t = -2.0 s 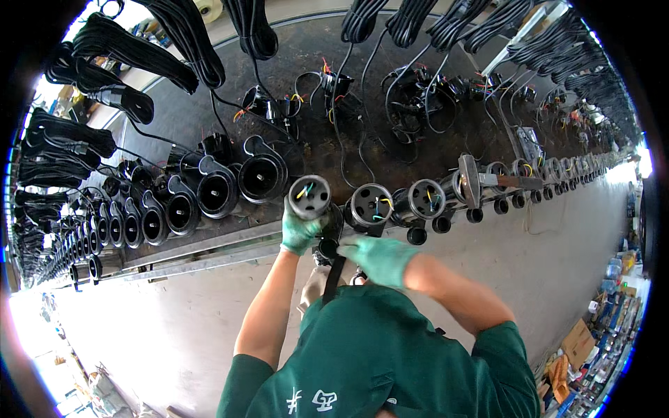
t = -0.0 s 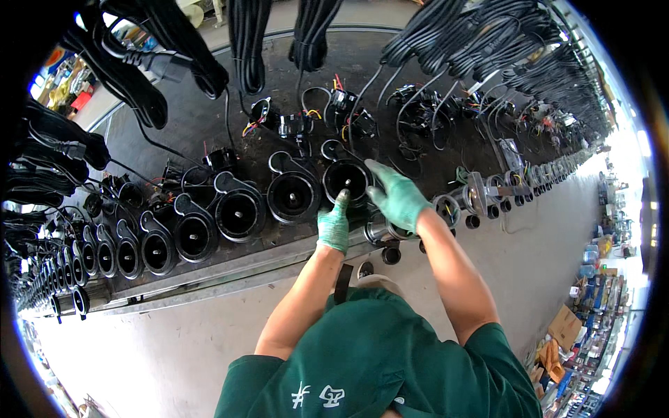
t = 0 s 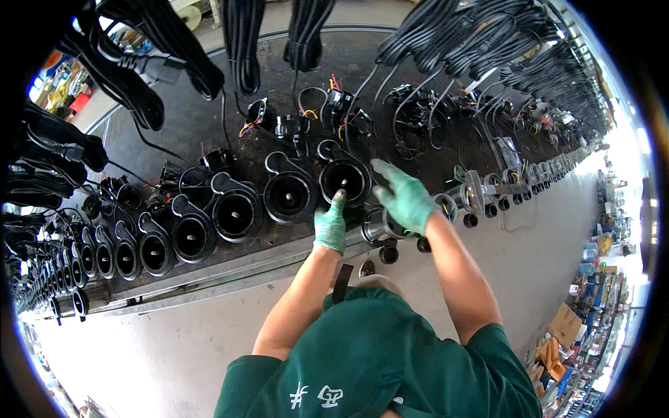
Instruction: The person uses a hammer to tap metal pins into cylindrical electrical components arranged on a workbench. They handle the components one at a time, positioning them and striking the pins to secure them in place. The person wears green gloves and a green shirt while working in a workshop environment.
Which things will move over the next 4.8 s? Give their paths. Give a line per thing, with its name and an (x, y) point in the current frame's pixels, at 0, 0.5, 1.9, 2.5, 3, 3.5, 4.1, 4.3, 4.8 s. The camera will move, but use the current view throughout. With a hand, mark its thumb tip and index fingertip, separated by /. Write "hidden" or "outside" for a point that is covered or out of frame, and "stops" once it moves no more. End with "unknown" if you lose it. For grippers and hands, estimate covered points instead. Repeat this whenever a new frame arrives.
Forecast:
hammer with red and black handle: (493, 190) (484, 193) (420, 223) (430, 219) (423, 222) (506, 200) (507, 181) stops
steel cylindrical pump with black base: (388, 225) (388, 225) (388, 225) (388, 225) (388, 225) (388, 225) (385, 227) (380, 216) (374, 185)
left hand: (342, 191)/(346, 188) (331, 215)/(318, 210) (397, 247)/(400, 236) (395, 249)/(399, 238) (396, 249)/(400, 237) (390, 246)/(394, 237) (397, 244)/(361, 221) (394, 225)/(364, 205) (381, 189)/(360, 183)
right hand: (379, 189)/(378, 161) (502, 202)/(495, 184) (431, 242)/(437, 233) (439, 243)/(444, 223) (435, 239)/(440, 227) (515, 206)/(514, 196) (501, 203)/(494, 193) (428, 254)/(412, 249) (386, 240)/(378, 235)

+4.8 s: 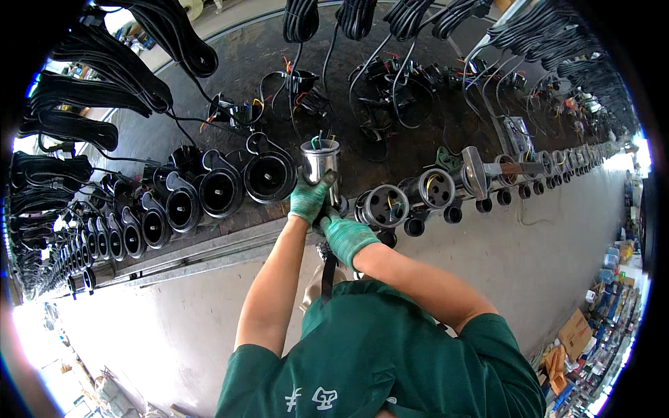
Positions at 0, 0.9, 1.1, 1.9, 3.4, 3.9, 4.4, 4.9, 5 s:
hammer with red and black handle: (495, 169) (495, 169) (495, 169) (495, 169) (491, 181) (463, 232) (446, 248) (443, 250) (440, 248)
steel cylindrical pump with black base: (322, 172) (317, 246) (324, 225) (324, 161) stops
left hand: (334, 175)/(316, 168) (296, 222)/(321, 220) (313, 220)/(321, 212) (328, 171)/(333, 161) (372, 214)/(388, 193) (374, 214)/(383, 204) (381, 217)/(408, 194) (372, 235)/(384, 195) (371, 234)/(369, 189)
right hand: (333, 232)/(327, 226) (298, 221)/(301, 197) (314, 194)/(315, 164) (325, 158)/(325, 130) (505, 192)/(504, 181) (462, 255)/(462, 251) (447, 270)/(448, 266) stops

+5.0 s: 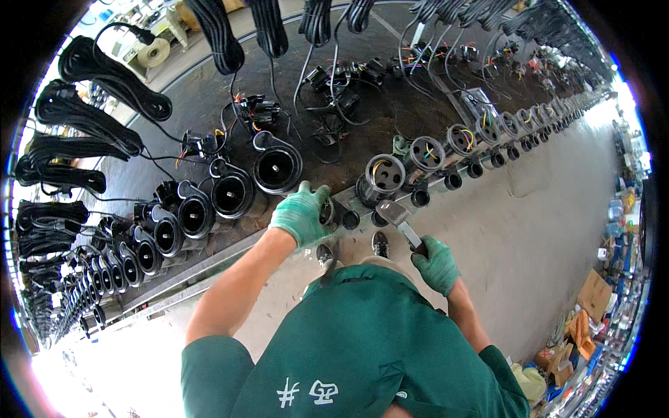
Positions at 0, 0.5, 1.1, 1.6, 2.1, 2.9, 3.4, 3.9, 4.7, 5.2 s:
hammer with red and black handle: (408, 233) (394, 224) (381, 231) (350, 231) (353, 228) (340, 218) (459, 179) (477, 144) stops
steel cylindrical pump with black base: (328, 212) (314, 219) (313, 220) (314, 218) (314, 218) (314, 218) (314, 218) (310, 221) (287, 225) (307, 224)
left hand: (332, 230)/(323, 190) (305, 223)/(308, 197) (305, 205)/(310, 198) (300, 198)/(310, 190) (304, 194)/(309, 186) (308, 195)/(311, 186) (305, 219)/(295, 185) (332, 238)/(291, 214) (293, 237)/(282, 214) (294, 222)/(317, 210)
right hand: (416, 254)/(418, 250) (404, 245)/(407, 235) (388, 252)/(397, 247) (354, 255)/(368, 244) (350, 252)/(362, 238) (352, 241)/(365, 229) (465, 195)/(475, 187) (481, 155)/(486, 141) (346, 228)/(341, 224) (336, 237)/(335, 220)

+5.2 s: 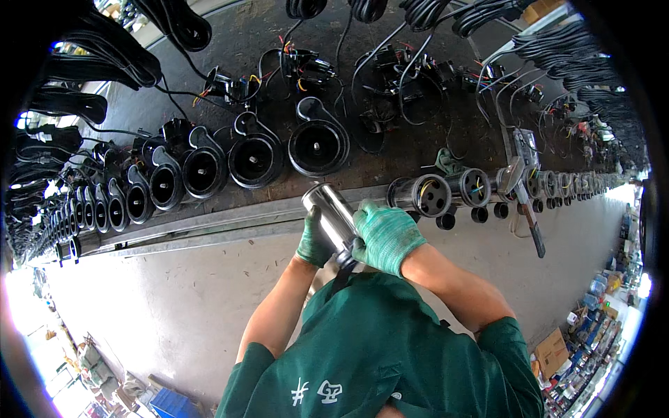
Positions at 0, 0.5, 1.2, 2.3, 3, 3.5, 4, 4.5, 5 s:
hammer with red and black handle: (524, 196) (524, 196) (524, 196) (524, 196) (524, 196) (516, 188) (516, 214) (478, 231) (463, 216)
steel cylindrical pump with black base: (332, 217) (371, 181) (375, 140) stops
left hand: (316, 208)/(342, 199) (361, 184)/(383, 177) (377, 149)/(381, 143) (494, 330)/(475, 320) (495, 361)/(487, 344) (458, 324)/(446, 305) (420, 191)/(404, 172) (418, 168)/(422, 163) (423, 162)/(424, 156)
right hand: (360, 241)/(364, 224) (378, 141)/(379, 127) (395, 155)/(388, 134) (491, 234)/(488, 222) (496, 242)/(496, 230) (519, 217)/(528, 198) (503, 229)/(507, 224) (467, 251)/(472, 245) (460, 236)/(468, 230)

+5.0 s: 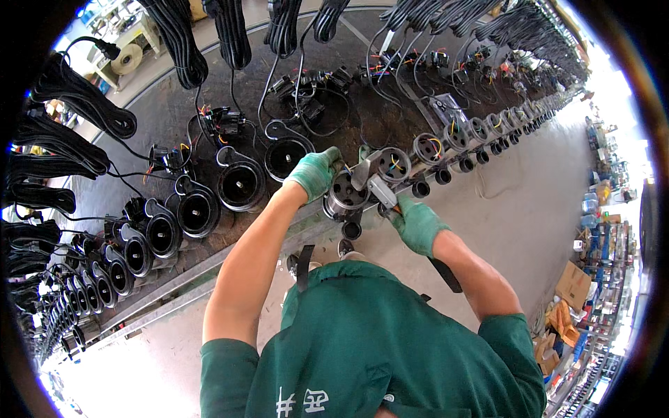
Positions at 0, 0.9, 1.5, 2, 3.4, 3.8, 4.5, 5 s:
hammer with red and black handle: (384, 193) (373, 195) (464, 153) (469, 145) (469, 145) (469, 145) (468, 142) (455, 145)
steel cylindrical pump with black base: (346, 193) (346, 193) (346, 193) (338, 201) (332, 138) (334, 141) (337, 135) (337, 135)
left hand: (338, 164)/(337, 159) (336, 162)/(334, 159) (335, 218)/(315, 180) (354, 220)/(324, 192) (341, 163)/(338, 159) (340, 165)/(335, 156) (386, 178)/(384, 153) (382, 178)/(384, 170)
right hand: (392, 213)/(400, 205) (384, 215)/(392, 205) (467, 169)/(472, 161) (431, 195)/(429, 181) (327, 120)/(327, 106) (343, 137)/(330, 122) (471, 143)/(472, 131) (462, 167)/(464, 156)

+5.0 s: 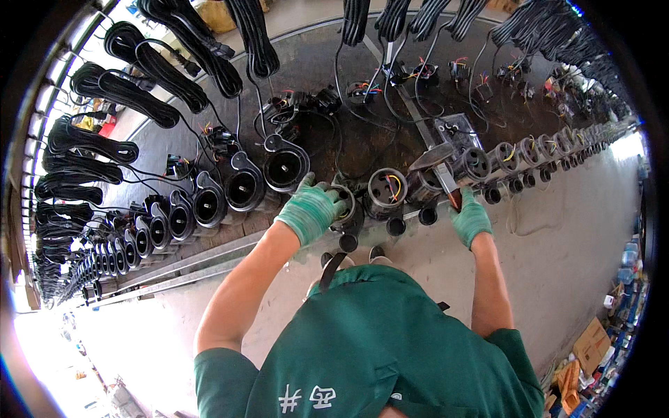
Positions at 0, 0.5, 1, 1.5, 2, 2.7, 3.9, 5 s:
hammer with red and black handle: (446, 181) (409, 206) (364, 212) (370, 214) (365, 216) (363, 206) (492, 179) (492, 179)
steel cylindrical pump with black base: (342, 206) (342, 206) (342, 206) (342, 206) (342, 206) (342, 206) (333, 215) (333, 183)
left hand: (333, 215)/(339, 205) (329, 222)/(333, 216) (332, 228)/(335, 217) (332, 230)/(335, 219) (333, 232)/(336, 222) (328, 225)/(331, 212) (353, 227)/(321, 201) (332, 186)/(331, 183)
right hand: (451, 209)/(458, 194) (413, 233)/(420, 228) (381, 236)/(389, 224) (382, 236)/(394, 227) (381, 235)/(392, 223) (378, 225)/(387, 213) (360, 249)/(350, 239) (353, 212)/(333, 190)

